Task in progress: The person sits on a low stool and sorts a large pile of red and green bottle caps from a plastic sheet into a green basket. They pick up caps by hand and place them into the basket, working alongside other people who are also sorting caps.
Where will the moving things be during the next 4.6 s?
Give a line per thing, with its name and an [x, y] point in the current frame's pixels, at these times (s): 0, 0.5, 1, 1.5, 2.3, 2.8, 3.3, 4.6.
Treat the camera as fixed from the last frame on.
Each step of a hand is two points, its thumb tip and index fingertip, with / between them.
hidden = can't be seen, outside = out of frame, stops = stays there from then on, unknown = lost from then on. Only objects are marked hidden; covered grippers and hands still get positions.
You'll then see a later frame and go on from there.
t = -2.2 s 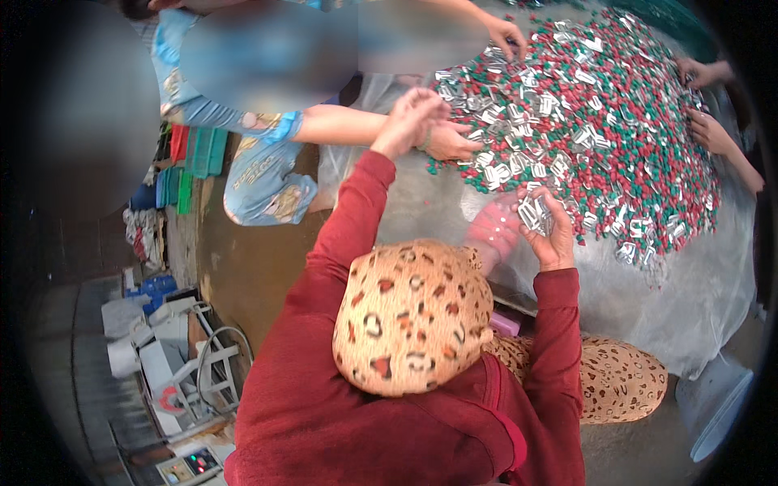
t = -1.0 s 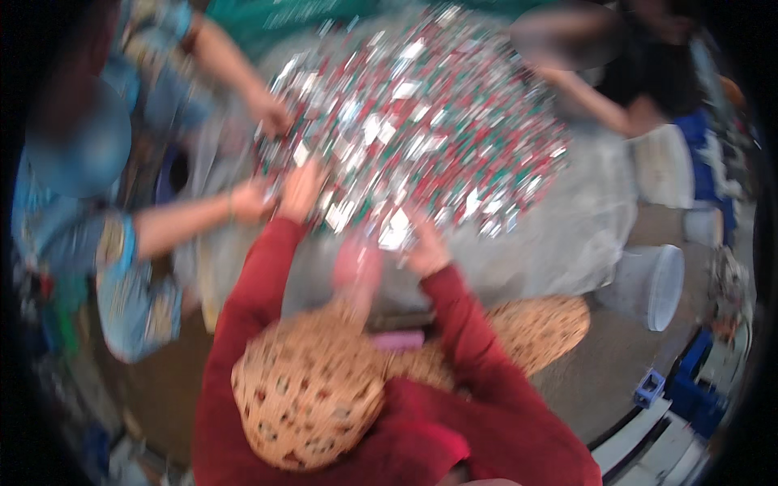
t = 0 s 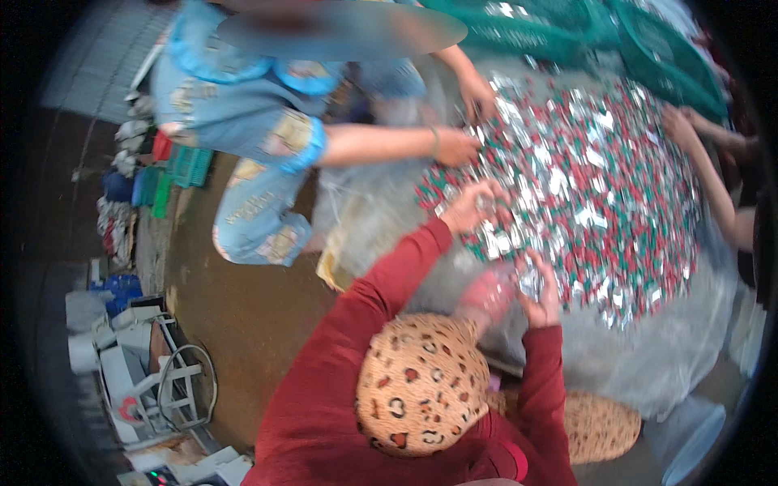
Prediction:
bunch of silver metal buckles: [530, 279] [531, 280] [519, 278] [540, 262] [542, 282] [548, 285] [522, 288] [505, 290]
small bunch of silver metal buckles: [486, 204] [491, 218] [495, 233] [487, 207] [471, 167] [444, 179] [420, 190] [410, 206]
left hand: [491, 194]/[497, 193] [508, 208]/[501, 197] [504, 215]/[510, 216] [507, 208]/[510, 197] [469, 141]/[482, 158] [464, 208]/[448, 204] [422, 174]/[430, 183] [401, 194]/[406, 192]
right hand: [540, 260]/[530, 250] [546, 261]/[534, 254] [533, 257]/[518, 246] [554, 241]/[545, 241] [561, 261]/[548, 266] [566, 265]/[556, 266] [539, 264]/[525, 267] [517, 266]/[502, 268]

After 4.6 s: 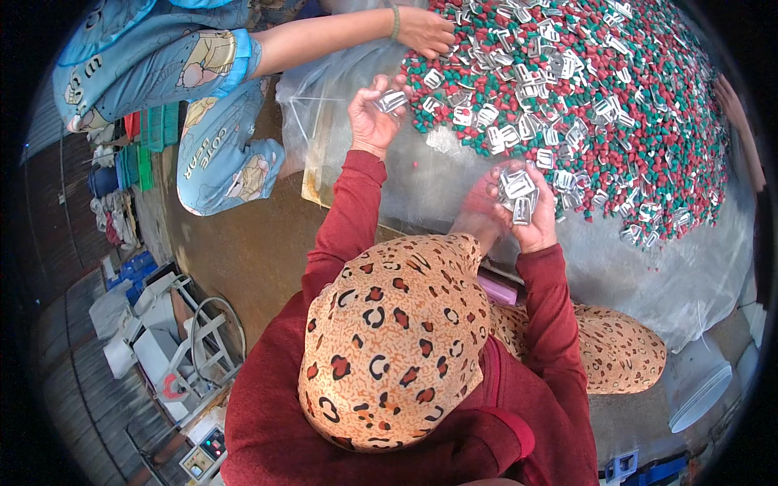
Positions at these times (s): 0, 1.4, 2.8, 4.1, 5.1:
bunch of silver metal buckles: [518, 194] [545, 195] [562, 135] hidden hidden
small bunch of silver metal buckles: [390, 101] [440, 104] hidden hidden hidden
left hand: [377, 89]/[384, 86] [444, 88]/[455, 91] [560, 156]/[578, 138] [481, 61]/[486, 46] [502, 85]/[502, 90]
right hand: [531, 165]/[513, 168] [562, 167]/[547, 178] [572, 116]/[562, 102] unknown

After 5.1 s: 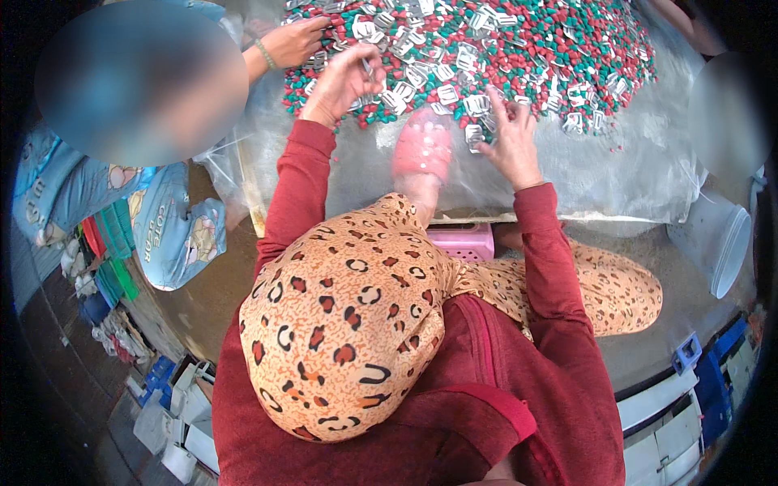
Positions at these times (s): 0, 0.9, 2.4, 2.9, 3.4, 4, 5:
bunch of silver metal buckles: hidden hidden [483, 101] [556, 125] [543, 134] [528, 145] [519, 97]
left hand: [369, 50]/[374, 55] [395, 76]/[395, 71] [440, 66]/[438, 60] [467, 118]/[484, 102] [466, 103]/[470, 97] [495, 83]/[497, 79] [408, 70]/[418, 60]
right hand: [487, 141]/[491, 89] [473, 94]/[472, 83] [485, 89]/[479, 70] [574, 111]/[554, 95] [478, 150]/[478, 136] [529, 128]/[521, 135] [538, 87]/[522, 66]

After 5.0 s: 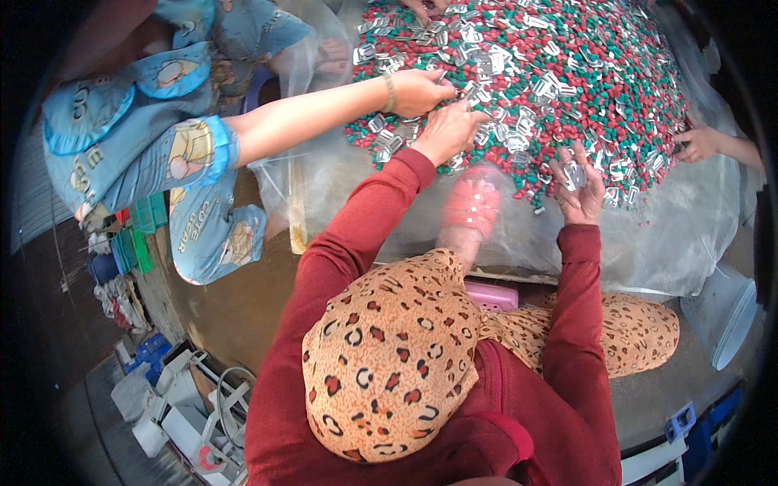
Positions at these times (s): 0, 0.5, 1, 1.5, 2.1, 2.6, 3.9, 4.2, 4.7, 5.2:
bunch of silver metal buckles: [571, 175] [518, 146] [531, 157] [511, 181] [516, 161] [480, 145] [471, 154] [493, 156] hidden hidden
small bunch of silver metal buckles: hidden [441, 125] [389, 116] hidden hidden [370, 143] hidden hidden [360, 168] [378, 132]
left hand: [476, 127]/[486, 119] [442, 111]/[447, 117] [388, 131]/[402, 111] [426, 126]/[432, 138] [446, 134]/[436, 136] [359, 122]/[363, 126] [358, 154]/[360, 148] [384, 156]/[379, 146] [362, 154]/[365, 145] [389, 138]/[383, 131]
right hand: [589, 170]/[579, 147] [518, 154]/[517, 135] [538, 142]/[536, 136] [515, 153]/[513, 167] [528, 137]/[514, 135] [473, 131]/[465, 114] [466, 139]/[466, 143] [502, 152]/[497, 149] [430, 157]/[428, 148] [431, 150]/[429, 143]

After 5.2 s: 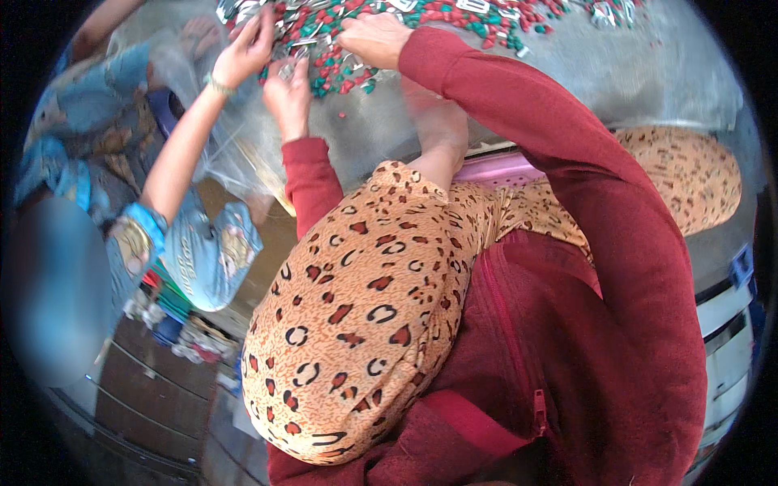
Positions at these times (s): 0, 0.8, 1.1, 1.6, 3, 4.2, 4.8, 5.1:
bunch of silver metal buckles: hidden [407, 50] [429, 4] outside outside [594, 4] [592, 18] [532, 4]
left hand: [304, 64]/[294, 62] [438, 83]/[453, 12] [468, 108]/[485, 3] [373, 308]/[383, 299] [336, 284]/[354, 262] [386, 45]/[383, 7] [388, 23]/outside [370, 7]/[374, 4]
right hand: [355, 47]/[348, 41] outside/[346, 4] outside outside outside [608, 2]/outside [594, 3]/outside outside

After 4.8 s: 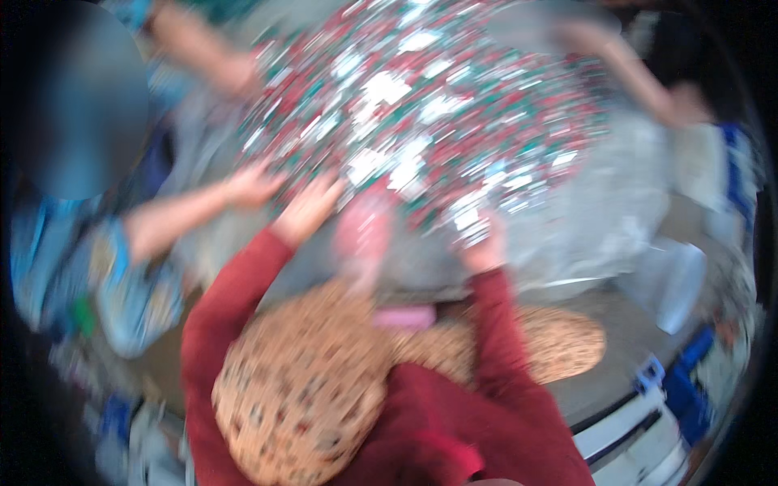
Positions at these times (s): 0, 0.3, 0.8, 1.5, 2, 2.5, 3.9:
bunch of silver metal buckles: [472, 224] [424, 218] [399, 186] hidden hidden hidden hidden
few silver metal buckles: hidden hidden hidden hidden hidden [375, 168] [345, 158]
left hand: [328, 207]/[340, 185] [320, 195]/[323, 193] [385, 184]/[397, 154] [322, 171]/[330, 156] [382, 164]/[387, 153] [377, 170]/[375, 163] [345, 127]/[362, 136]
right hand: [476, 212]/[462, 203] [441, 197]/[416, 192] [417, 160]/[396, 155] outside [539, 161]/[529, 142] [484, 196]/[475, 184] [497, 196]/[504, 200]

